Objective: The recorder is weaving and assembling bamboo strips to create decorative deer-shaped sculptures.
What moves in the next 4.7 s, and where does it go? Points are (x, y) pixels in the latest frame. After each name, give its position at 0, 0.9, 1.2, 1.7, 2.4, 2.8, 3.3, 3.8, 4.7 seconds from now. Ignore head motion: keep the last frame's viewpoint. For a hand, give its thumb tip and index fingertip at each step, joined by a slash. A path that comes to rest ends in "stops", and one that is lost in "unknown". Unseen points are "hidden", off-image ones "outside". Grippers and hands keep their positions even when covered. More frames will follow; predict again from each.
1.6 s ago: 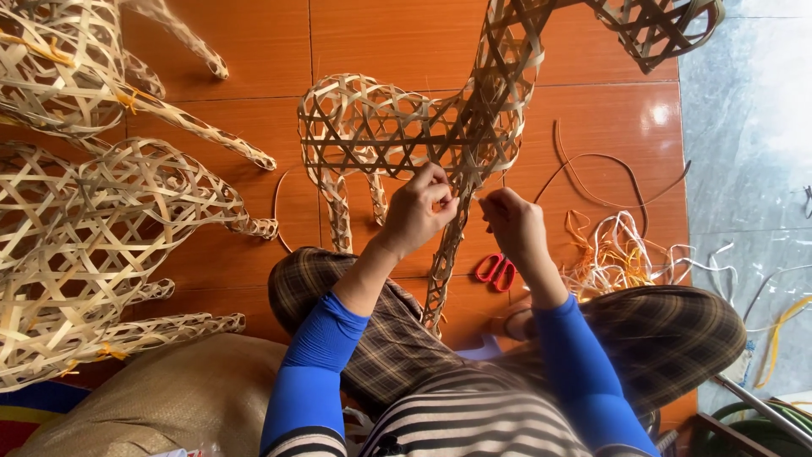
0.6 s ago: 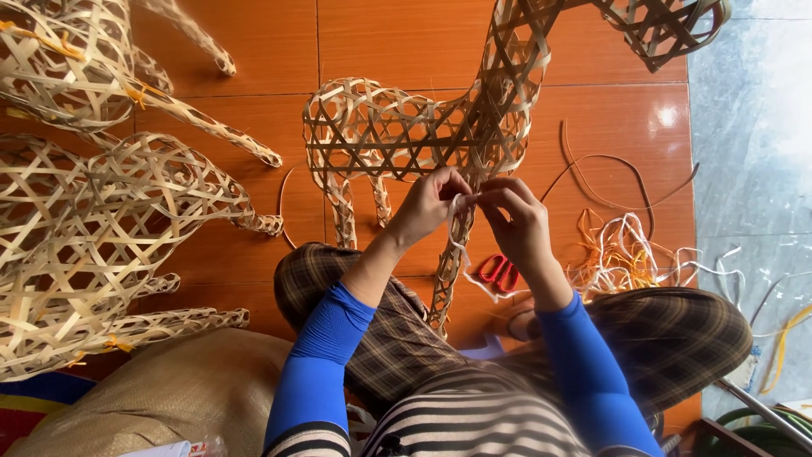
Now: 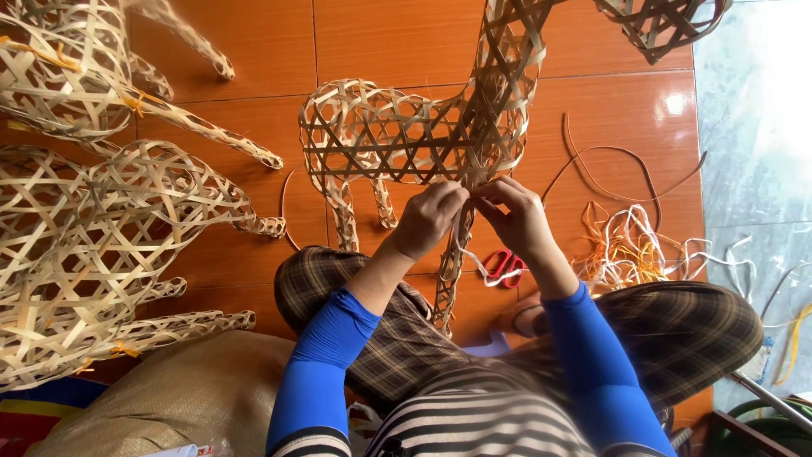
woven bamboo deer frame: (467, 129) (478, 139) (484, 138) (478, 138) (481, 138) (483, 139) (479, 141) (477, 139) (401, 68)
white plastic tying string: (467, 253) (472, 254) (475, 256) (496, 260) (489, 211) (482, 205) (484, 261) (481, 207) (451, 227)
left hand: (463, 191)/(464, 192) (475, 212)/(472, 212) (468, 208)/(471, 212) (482, 218)/(480, 213) (481, 212)/(484, 208) (478, 210)/(486, 177) (477, 212)/(474, 203) (475, 219)/(465, 220) (440, 173)/(428, 149)
right hand: (475, 201)/(477, 193) (498, 210)/(503, 211) (506, 216)/(511, 216) (491, 223)/(497, 228) (491, 212)/(493, 203) (482, 214)/(485, 201) (484, 205)/(479, 205) (497, 204)/(503, 210) (494, 257)/(509, 259)

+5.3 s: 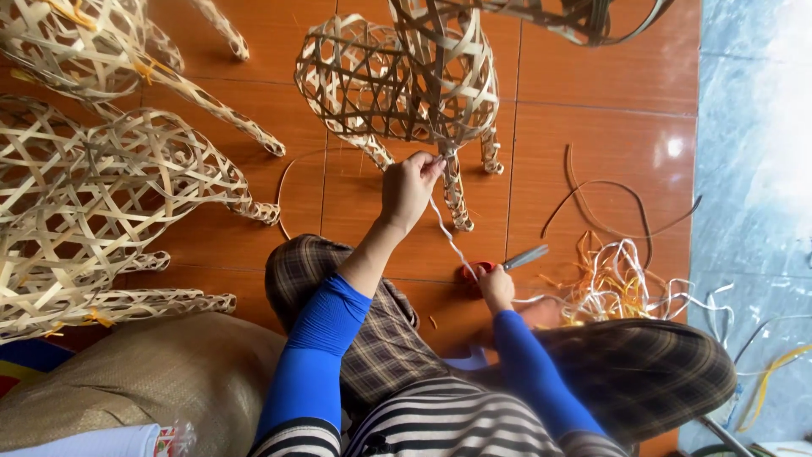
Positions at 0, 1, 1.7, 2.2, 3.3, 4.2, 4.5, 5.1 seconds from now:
woven bamboo deer frame: (425, 79) (426, 110) (426, 103) (424, 99) (435, 120) (432, 113) stops
red-handled scissors: (497, 269) (524, 286) (503, 258) (484, 223) (468, 229) (447, 274) stops
white plastic tying string: (449, 236) (467, 260) (429, 269) (442, 270) (437, 271) (490, 290) (482, 268) (471, 198)
left hand: (445, 163)/(437, 173) (441, 170)/(441, 177) (437, 176)/(435, 179) (431, 191)/(436, 201) (438, 218)/(437, 229) (471, 270)/(469, 276) (474, 251)/(479, 251) (460, 160)/(436, 138)
right hand: (480, 267)/(495, 272) (512, 295)/(514, 297) (489, 259)/(489, 267) (488, 245)/(483, 235) (464, 248)/(458, 234) (503, 303)/(515, 301) (487, 278)/(493, 258) (477, 209)/(488, 178)

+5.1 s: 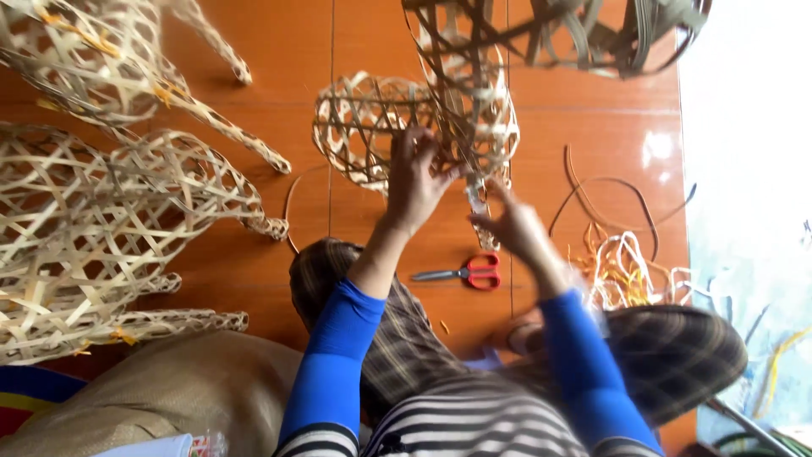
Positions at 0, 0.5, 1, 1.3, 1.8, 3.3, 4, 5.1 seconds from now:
woven bamboo deer frame: (444, 121) (436, 114) (432, 115) (434, 113) (437, 110) (443, 108) (427, 124) (428, 125)
white plastic tying string: (478, 203) (465, 196) (467, 204) (508, 182) (517, 158) (525, 225) (488, 245) (477, 249)
left hand: (468, 167)/(444, 146) (464, 159)/(443, 133) (460, 147)/(462, 146) (460, 149)/(468, 152) (458, 149)/(466, 157) (450, 148)/(443, 138) (451, 164)/(452, 165) (470, 171)/(464, 169)
right hand: (486, 214)/(495, 183) (454, 202)/(469, 196) (459, 214)/(478, 192) (517, 185)/(513, 179) (506, 133)/(508, 143) (465, 133)/(461, 149) (477, 160)/(481, 137) (472, 174)/(458, 171)

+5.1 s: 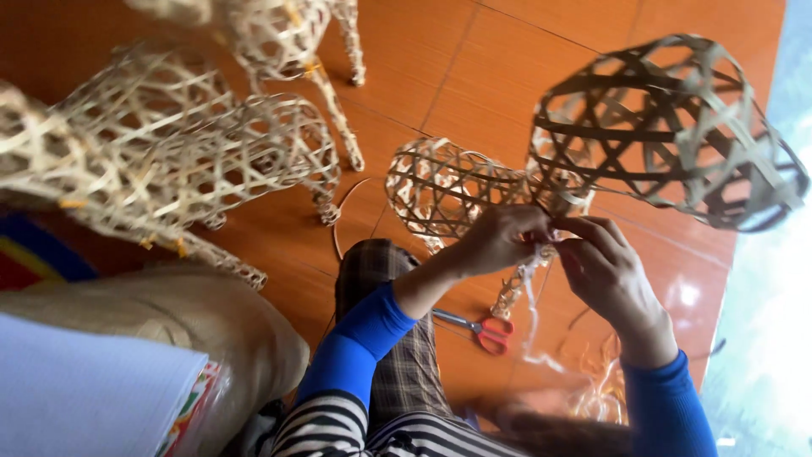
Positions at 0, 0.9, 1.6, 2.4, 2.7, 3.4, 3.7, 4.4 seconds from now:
white plastic tying string: (532, 311) (528, 305) (516, 323) (544, 292) (599, 315) (575, 284) (603, 306) (526, 301)
left hand: (546, 245)/(543, 241) (546, 230)/(553, 223) (538, 260)/(544, 255) (522, 242)/(527, 237) (523, 243)/(523, 235) (515, 233)/(510, 217) (528, 230)/(516, 217) (534, 243)/(519, 244)
right hand: (561, 246)/(556, 238) (573, 225)/(578, 227) (575, 252)/(577, 248) (538, 257)/(544, 251) (546, 261)/(552, 231) (524, 246)/(532, 232) (542, 234)/(538, 221) (479, 314)/(484, 290)

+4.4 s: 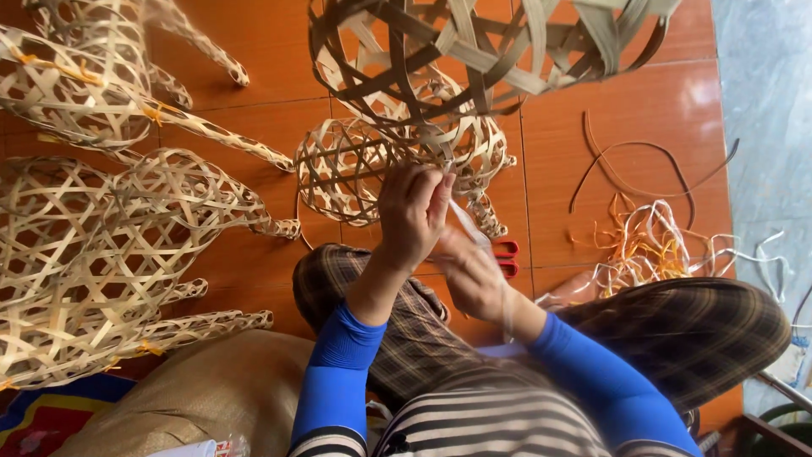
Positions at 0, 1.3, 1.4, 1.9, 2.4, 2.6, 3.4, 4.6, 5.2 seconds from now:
woven bamboo deer frame: (412, 146) (437, 118) (438, 117) (442, 112) (451, 115) (458, 116) (463, 116) stops
red-handled scissors: (497, 259) (594, 249) (587, 253) (467, 199) (472, 214) (485, 217) (474, 299) stops
white plastic tying string: (480, 239) (499, 281) (504, 274) (503, 253) (506, 264) (500, 285) (506, 263) (498, 170) (502, 162)
left hand: (455, 178)/(442, 185) (452, 170)/(446, 166) (453, 171)/(446, 167) (457, 175)/(455, 168) (467, 176)/(467, 173) (468, 181)/(467, 179) (487, 239)/(488, 235) (474, 184)/(472, 153) (472, 182)/(472, 152)
right hand: (446, 270)/(434, 249) (600, 260)/(595, 252) (593, 255)/(581, 251) (508, 223)/(481, 197) (492, 219)/(489, 206) (495, 233)/(502, 199) (519, 230)/(515, 207) (523, 171)/(530, 173) (519, 167)/(523, 170)

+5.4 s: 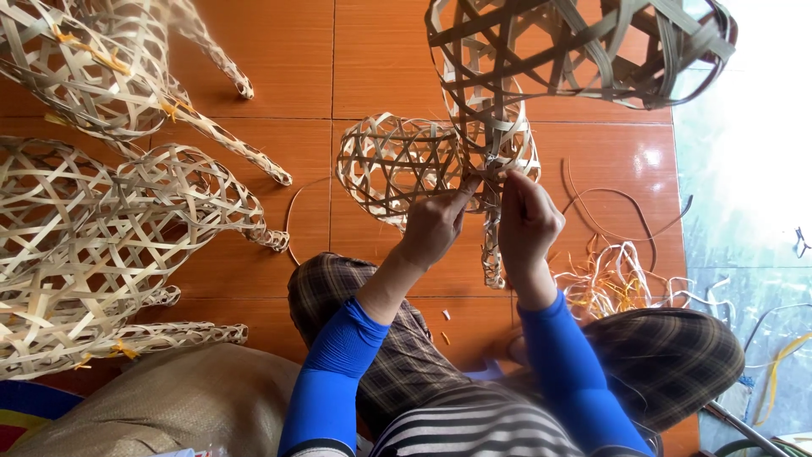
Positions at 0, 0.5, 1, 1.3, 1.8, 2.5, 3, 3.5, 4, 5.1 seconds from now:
woven bamboo deer frame: (476, 146) (472, 147) (476, 157) (468, 158) (456, 166) (457, 164) (449, 167) (454, 168) (452, 165) (459, 166)
white plastic tying string: (501, 175) (487, 177) (500, 191) (497, 191) (494, 200) (498, 274) (499, 290) (492, 292) (491, 270) (489, 280)
left hand: (468, 196)/(475, 170) (470, 192)/(474, 171) (468, 193)/(468, 186) (467, 201)/(464, 204) (487, 214)/(483, 203) (489, 223)/(478, 216) (477, 218)/(473, 208) (479, 221)/(478, 216) (483, 220)/(484, 210) (472, 205)/(465, 205)
right hand: (509, 180)/(512, 171) (492, 190)/(483, 180) (505, 194)/(515, 184) (506, 193)/(514, 191) (487, 227)/(487, 221) (488, 212)/(493, 206) (487, 213)/(487, 202) (489, 219)/(494, 214) (494, 209)/(499, 209) (510, 189)/(517, 194)

